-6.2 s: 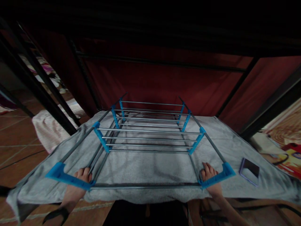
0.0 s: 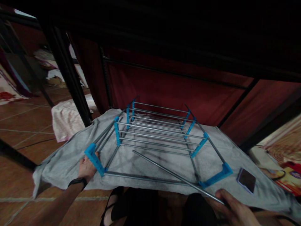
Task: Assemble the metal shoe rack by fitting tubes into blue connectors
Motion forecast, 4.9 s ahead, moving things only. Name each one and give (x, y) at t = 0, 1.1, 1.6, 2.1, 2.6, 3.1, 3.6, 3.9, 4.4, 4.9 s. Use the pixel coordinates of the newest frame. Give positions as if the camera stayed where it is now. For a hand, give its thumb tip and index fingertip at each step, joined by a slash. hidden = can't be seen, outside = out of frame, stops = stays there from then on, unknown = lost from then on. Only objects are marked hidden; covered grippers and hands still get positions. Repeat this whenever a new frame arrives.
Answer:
silver metal tube: (176, 176) (149, 159) (155, 171) (156, 173) (155, 175) (154, 176) (156, 176) (157, 176) (160, 176) (159, 176)
left hand: (97, 160)/(97, 156) (100, 159)/(98, 153) (83, 178)/(83, 174) (105, 172)/(104, 165) (105, 170)/(106, 166) (105, 169)/(105, 165) (106, 168)/(105, 165) (105, 169)/(105, 165) (106, 170)/(105, 168) (104, 172)/(104, 168)
right hand: (218, 204)/(214, 203) (176, 166)/(173, 164) (182, 176)/(181, 174) (186, 180)/(185, 177) (184, 180)/(183, 178) (182, 181)/(180, 179) (180, 182)/(176, 179) (179, 181)/(175, 177) (182, 182)/(179, 178) (181, 183)/(178, 179)

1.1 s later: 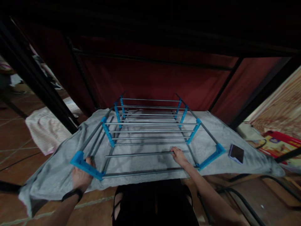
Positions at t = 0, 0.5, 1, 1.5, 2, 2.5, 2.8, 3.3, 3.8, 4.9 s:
metal shoe rack with blue connectors: (152, 129) (152, 129) (148, 134) stops
silver metal tube: (147, 154) (155, 163) (155, 166) (154, 167) (154, 168) (156, 168) (156, 168) (159, 167) (159, 168) (158, 160)
left hand: (95, 164)/(91, 159) (79, 188)/(78, 183) (102, 176)/(100, 170) (102, 174)/(102, 170) (102, 173)/(102, 169) (102, 172)/(102, 170) (102, 173)/(101, 169) (103, 174)/(102, 172) (101, 176)/(101, 173) (87, 164)/(85, 156)
right hand: (174, 155)/(171, 154) (181, 162)/(179, 161) (184, 165)/(183, 163) (183, 166)/(182, 164) (181, 167)/(179, 166) (179, 169)/(176, 167) (178, 168)/(174, 165) (181, 168)/(178, 165) (180, 169)/(177, 167) (186, 163)/(182, 158)

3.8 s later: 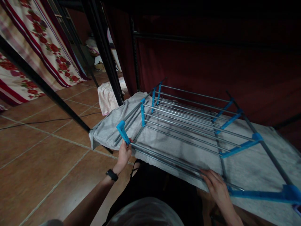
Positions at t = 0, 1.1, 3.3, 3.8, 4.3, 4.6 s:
metal shoe rack with blue connectors: (182, 128) (183, 128) (189, 125) stops
silver metal tube: (179, 164) (185, 157) (177, 148) (176, 147) stops
left hand: (131, 145)/(131, 142) (126, 132)/(125, 125) unknown
right hand: (203, 178)/(200, 173) (218, 177)/(212, 169) (212, 163)/(208, 158) unknown

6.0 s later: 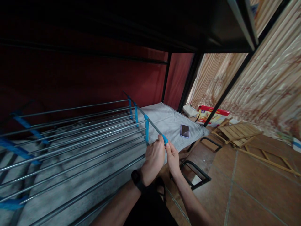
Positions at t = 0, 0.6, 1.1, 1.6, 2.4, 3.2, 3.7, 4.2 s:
metal shoe rack with blue connectors: (94, 149) (89, 151) (88, 153) (89, 152) (95, 151) (91, 150) (89, 148) (87, 151)
silver metal tube: (89, 190) (84, 195) (84, 195) (84, 192) (102, 188) (92, 194) (91, 192) (86, 194)

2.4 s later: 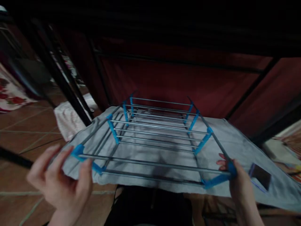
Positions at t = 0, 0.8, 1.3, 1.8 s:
right hand: (233, 160)/(221, 158) (226, 160)/(223, 160) (230, 158)/(226, 160) (231, 157)/(225, 160)

